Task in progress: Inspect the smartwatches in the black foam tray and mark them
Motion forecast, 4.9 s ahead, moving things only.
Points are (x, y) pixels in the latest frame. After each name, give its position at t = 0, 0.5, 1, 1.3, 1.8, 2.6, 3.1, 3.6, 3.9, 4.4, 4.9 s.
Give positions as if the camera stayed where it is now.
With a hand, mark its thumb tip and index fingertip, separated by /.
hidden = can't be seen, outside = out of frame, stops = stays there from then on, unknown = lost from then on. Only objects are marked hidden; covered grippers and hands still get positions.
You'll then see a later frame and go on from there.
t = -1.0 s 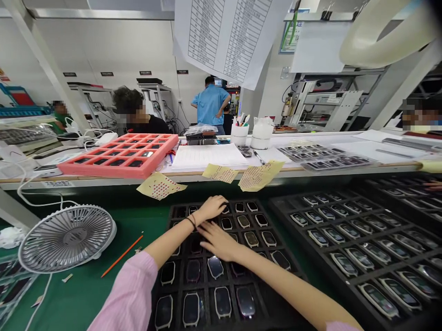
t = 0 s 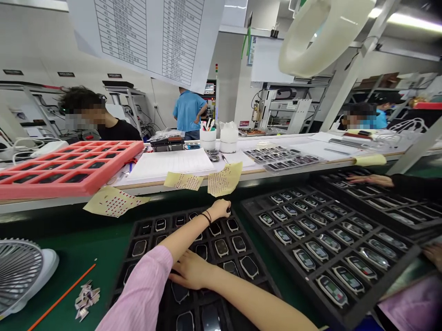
stack of silver smartwatches: (229, 210) (237, 222) (233, 222) (218, 224) (219, 229) (152, 257) (140, 269) (140, 270) (140, 268) (140, 264) (138, 270)
left hand: (233, 211)/(230, 208) (234, 230)/(238, 223) (233, 230)/(235, 220) (217, 231)/(219, 222) (217, 235)/(221, 224) (146, 277)/(156, 242) (93, 298)/(97, 299) (96, 287)/(98, 291) (128, 271)/(123, 274) (130, 266)/(126, 272) (121, 272)/(138, 272)
right hand: (166, 281)/(162, 265) (168, 279)/(162, 265) (168, 278)/(163, 266) (168, 278)/(162, 270) (166, 282)/(161, 279) (135, 272)/(139, 257) (141, 256)/(132, 260) (140, 257)/(131, 259) (141, 256)/(134, 252) (138, 258)/(139, 240) (137, 258)/(129, 244)

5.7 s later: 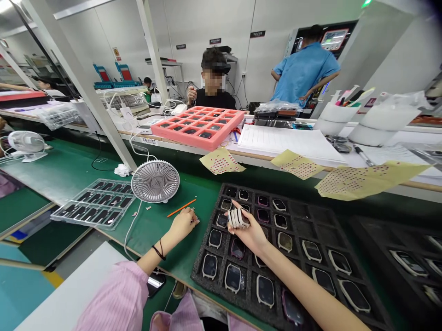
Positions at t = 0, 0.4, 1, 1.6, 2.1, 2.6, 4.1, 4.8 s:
stack of silver smartwatches: (236, 218) (236, 220) (239, 220) (245, 220) (241, 222) (237, 224) (233, 231) (232, 229)
left hand: (197, 222)/(196, 223) (212, 217)/(212, 219) (232, 214)/(231, 215) (237, 218)/(240, 207) (218, 226)/(228, 215) (199, 221)/(197, 223) (233, 236)/(223, 243) (193, 225)/(194, 225)
right hand: (242, 210)/(232, 199) (240, 211)/(232, 199) (240, 215)/(241, 199) (246, 216)/(247, 200) unknown

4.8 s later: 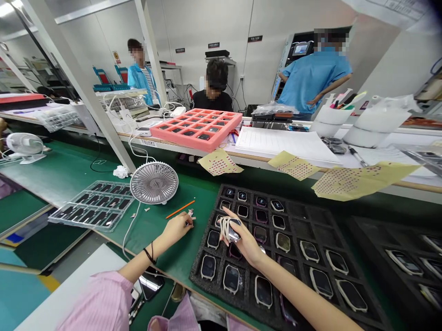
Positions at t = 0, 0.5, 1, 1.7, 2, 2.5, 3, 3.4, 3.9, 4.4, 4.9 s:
stack of silver smartwatches: (230, 230) (231, 228) (236, 225) (241, 224) (246, 220) (242, 216) (266, 220) (279, 229) (291, 223) stops
left hand: (191, 227)/(192, 227) (199, 220)/(202, 221) (230, 225)/(231, 217) (238, 219)/(240, 216) (245, 236)/(242, 211) (238, 228)/(243, 200) (265, 227)/(274, 213) (287, 245)/(288, 222) (264, 204)/(256, 194) (239, 190)/(247, 181) (232, 193)/(246, 195)
right hand: (230, 221)/(223, 206) (232, 218)/(225, 205) (237, 217)/(232, 202) (242, 218)/(242, 201) (247, 214)/(246, 199) (238, 211)/(246, 193) (263, 217)/(268, 200) (278, 228)/(273, 223) (287, 218)/(282, 213) stops

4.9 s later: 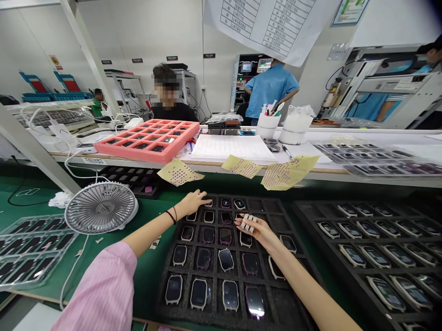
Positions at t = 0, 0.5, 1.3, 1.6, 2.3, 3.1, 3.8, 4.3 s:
stack of silver smartwatches: (249, 223) (248, 223) (248, 224) (248, 224) (267, 212) (281, 207) (270, 210) (273, 203)
left hand: (197, 202)/(212, 201) (212, 197)/(226, 196) (196, 198)/(210, 197) (192, 199)/(208, 200) (230, 200)/(242, 199) (260, 198)/(265, 195) (272, 219)/(276, 204) (272, 208)/(271, 196)
right hand: (244, 220)/(241, 215) (243, 220)/(240, 215) (243, 219)/(241, 215) (243, 221)/(240, 216) (264, 207)/(261, 203) (278, 203)/(276, 198) (271, 203)/(264, 205) (278, 207)/(277, 213)

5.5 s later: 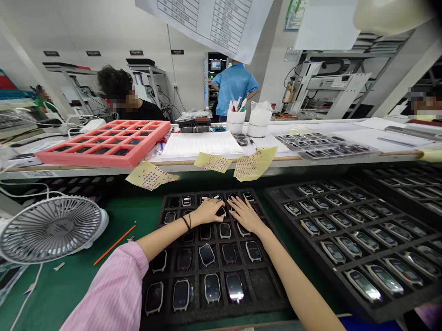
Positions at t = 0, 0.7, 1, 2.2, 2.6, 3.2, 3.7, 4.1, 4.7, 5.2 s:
stack of silver and purple smartwatches: (221, 211) (205, 215) (203, 215) (170, 215) (170, 217) (177, 219) (162, 244) (172, 242) stops
left hand: (222, 218)/(224, 208) (205, 221)/(210, 214) (202, 222)/(210, 216) (166, 223)/(176, 217) (165, 226)/(176, 217) (174, 226)/(182, 207) (154, 259)/(157, 227) (128, 264)/(125, 262) (126, 268)/(124, 274) (160, 246)/(160, 244)
right hand: (230, 213)/(225, 203) (232, 208)/(229, 197) (236, 205)/(234, 194) (234, 210)/(230, 200) (234, 210)/(229, 202) (190, 223)/(191, 209) (159, 237)/(160, 230) (169, 233)/(164, 229) (170, 232)/(165, 227) (170, 235)/(165, 219)

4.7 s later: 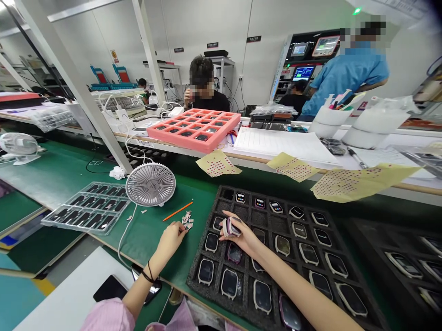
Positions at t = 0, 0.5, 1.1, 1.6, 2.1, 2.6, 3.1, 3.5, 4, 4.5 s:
stack of silver and purple smartwatches: (230, 227) (232, 227) (235, 234) (235, 243) (236, 234) (233, 235) (234, 239) (232, 249) (219, 276) (224, 251)
left hand: (185, 230)/(184, 234) (222, 226)/(219, 224) (227, 222)/(224, 227) (225, 229)/(232, 223) (185, 228)/(184, 227) (201, 231)/(204, 231) (214, 246)/(226, 247) (223, 257)/(221, 253) (214, 284)/(213, 260) (189, 229)/(190, 228)
right hand: (231, 218)/(224, 211) (234, 221)/(228, 205) (233, 230)/(229, 207) (234, 237)/(226, 210) (238, 225)/(234, 203) (234, 223)/(225, 208) (232, 227)/(223, 209) (225, 240)/(213, 220) (210, 264)/(202, 260) (222, 240)/(216, 221)

